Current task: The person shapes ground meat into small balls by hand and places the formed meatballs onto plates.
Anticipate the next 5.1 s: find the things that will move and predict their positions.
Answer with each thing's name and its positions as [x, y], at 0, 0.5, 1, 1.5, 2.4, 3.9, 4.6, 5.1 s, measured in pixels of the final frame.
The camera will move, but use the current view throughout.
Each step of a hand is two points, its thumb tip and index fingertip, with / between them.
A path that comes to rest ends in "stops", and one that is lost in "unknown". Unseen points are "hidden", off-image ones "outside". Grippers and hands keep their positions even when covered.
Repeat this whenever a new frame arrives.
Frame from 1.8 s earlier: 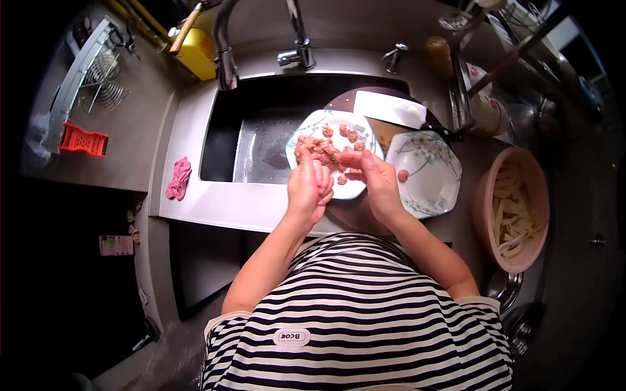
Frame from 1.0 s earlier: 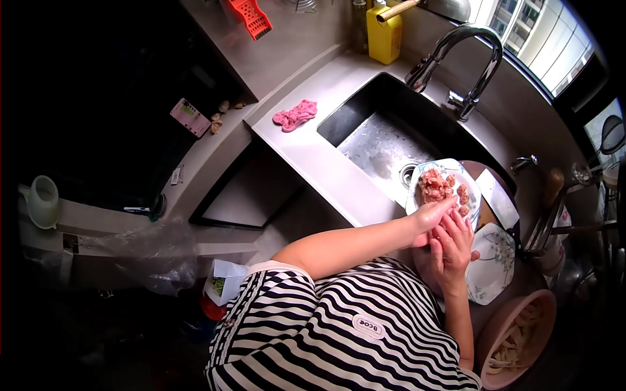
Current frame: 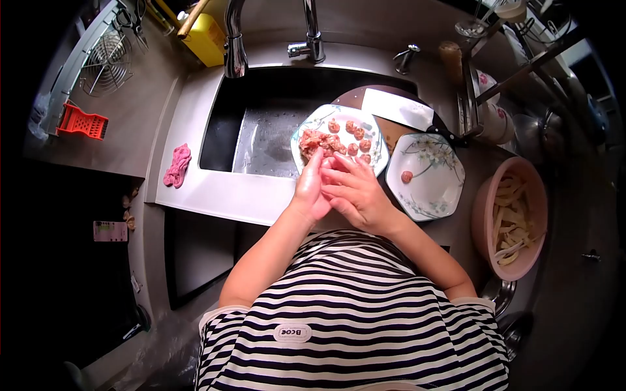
small raw meatball: hidden [347, 178] hidden hidden hidden hidden [346, 166] [323, 167]
left hand: [314, 147]/[340, 157] [315, 153]/[349, 137] [311, 142]/[345, 140] [316, 146]/[355, 132] [295, 144]/[335, 137] [292, 144]/[339, 135] [308, 139]/[351, 141] [296, 133]/[317, 169]
right hand: [328, 200]/[323, 180] [366, 156]/[342, 167] [322, 190]/[317, 164] [298, 185]/[309, 125] [293, 213]/[294, 156] [293, 233]/[295, 166] [343, 146]/[367, 100] [367, 137]/[339, 139]

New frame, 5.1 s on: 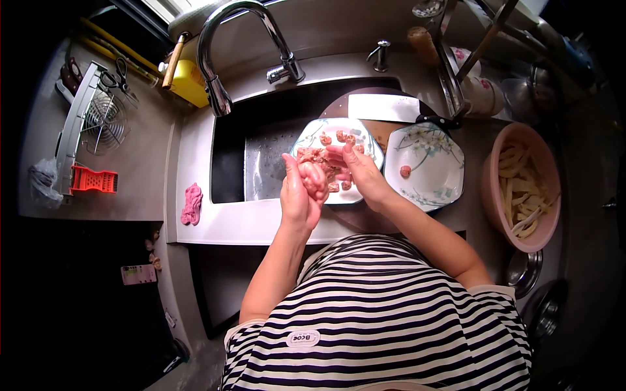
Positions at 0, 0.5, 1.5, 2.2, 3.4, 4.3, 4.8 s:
small raw meatball: [314, 182] hidden hidden [320, 186] [349, 187] [411, 172] [355, 176]
left hand: [283, 156]/[309, 184] [293, 151]/[329, 141] [305, 156]/[342, 147] [301, 154]/[310, 183] [340, 175]/[355, 170] [329, 166]/[345, 173] [330, 164]/[343, 176]
right hand: [349, 144]/[327, 151] [302, 205]/[295, 168] [317, 176]/[322, 129] [356, 138]/[343, 133] [357, 159]/[332, 171] [404, 171]/[404, 167] [370, 186]/[362, 175]

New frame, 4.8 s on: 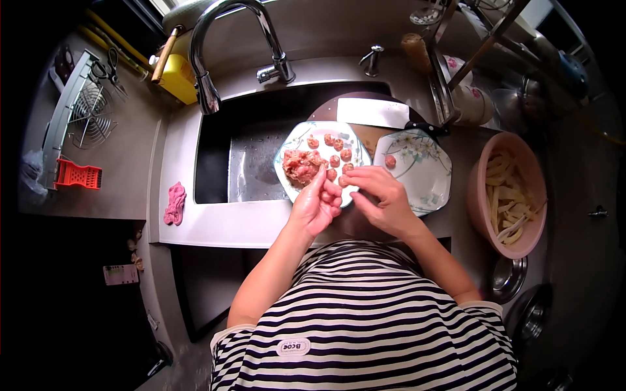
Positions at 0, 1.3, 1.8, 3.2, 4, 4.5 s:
small raw meatball: [344, 181] [303, 196] [337, 188] [338, 189] hidden hidden
left hand: [318, 167]/[331, 180] [282, 165]/[297, 180] [302, 187]/[335, 165] [285, 162]/[313, 166] [341, 196]/[340, 192] [294, 175]/[319, 186]
right hand: [358, 191]/[351, 180] [312, 216]/[313, 201] [345, 160]/[322, 176] [353, 166]/[325, 170] [344, 173]/[322, 179] [298, 218]/[290, 195]

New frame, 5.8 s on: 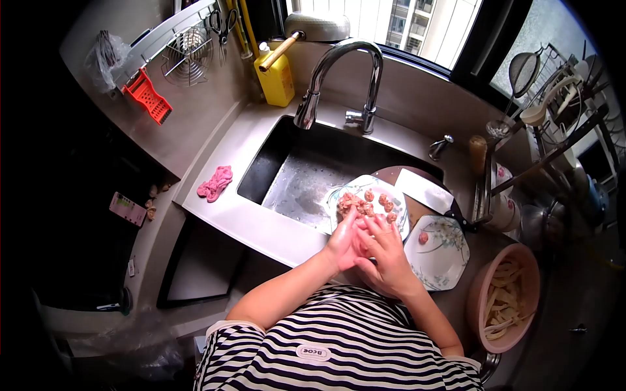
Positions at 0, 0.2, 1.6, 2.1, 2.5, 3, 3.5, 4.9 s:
small raw meatball: hidden [366, 237] hidden hidden hidden hidden [352, 237] [424, 223]
left hand: [350, 206]/[381, 217] [348, 201]/[386, 216] [358, 212]/[386, 214] [351, 202]/[377, 204] [352, 203]/[380, 206] [353, 205]/[382, 208] [354, 207]/[354, 230] [337, 201]/[354, 204]
right hand: [365, 256]/[369, 228] [423, 221]/[407, 203] [357, 236]/[373, 200] [332, 262]/[345, 215] [335, 254]/[349, 211] [324, 261]/[332, 217] [401, 214]/[399, 196] [433, 226]/[427, 216]

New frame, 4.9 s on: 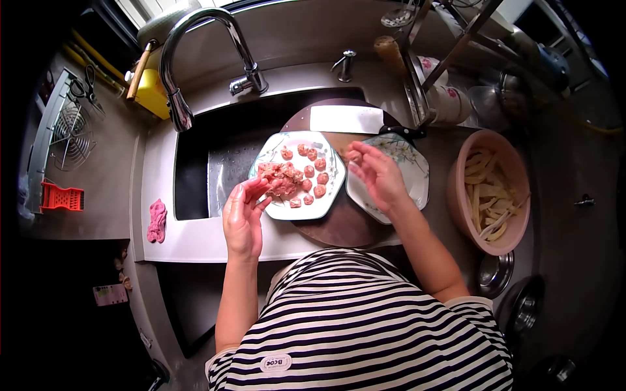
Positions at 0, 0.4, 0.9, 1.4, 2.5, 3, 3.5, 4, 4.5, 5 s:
small raw meatball: [353, 155] [374, 157] stops
small raw meatball: [308, 199] [308, 199] [308, 200] [307, 200] [268, 208] [264, 205] [267, 206] [268, 196] stops
left hand: [237, 188]/[257, 180] [241, 183]/[257, 178] [247, 188]/[251, 183] [248, 195]/[253, 191] [253, 194]/[268, 193] [251, 192]/[261, 191] [256, 194]/[265, 193] [259, 183]/[271, 178] [256, 181]/[267, 177] [260, 175]/[274, 171]
right hand: [363, 155]/[352, 146] [380, 155]/[373, 144] [311, 201]/[309, 193] [306, 201]/[308, 199] [264, 176]/[265, 171] [274, 168]/[271, 163] [287, 175]/[286, 168] [282, 178]/[282, 170] [282, 164]/[283, 164] [282, 213]/[268, 203]

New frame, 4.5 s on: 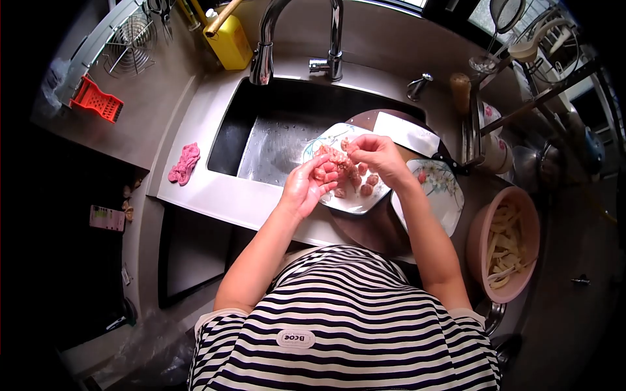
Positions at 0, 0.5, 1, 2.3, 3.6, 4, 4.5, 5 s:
small raw meatball: [319, 174] [324, 177] [329, 179] [307, 174] [316, 174] [352, 166] [343, 180] hidden
left hand: [318, 159]/[328, 159] [324, 155]/[339, 156] [305, 144]/[320, 171] [305, 165]/[308, 160] [309, 161]/[319, 157] [313, 144]/[356, 153] [338, 187]/[334, 145] [323, 150]/[343, 146]
right hand: [350, 152]/[351, 153] [337, 197]/[328, 183] [352, 183]/[347, 172] [340, 162]/[332, 147] [342, 168]/[336, 147] [343, 163]/[346, 148] [344, 166]/[338, 164] [333, 179]/[334, 155]

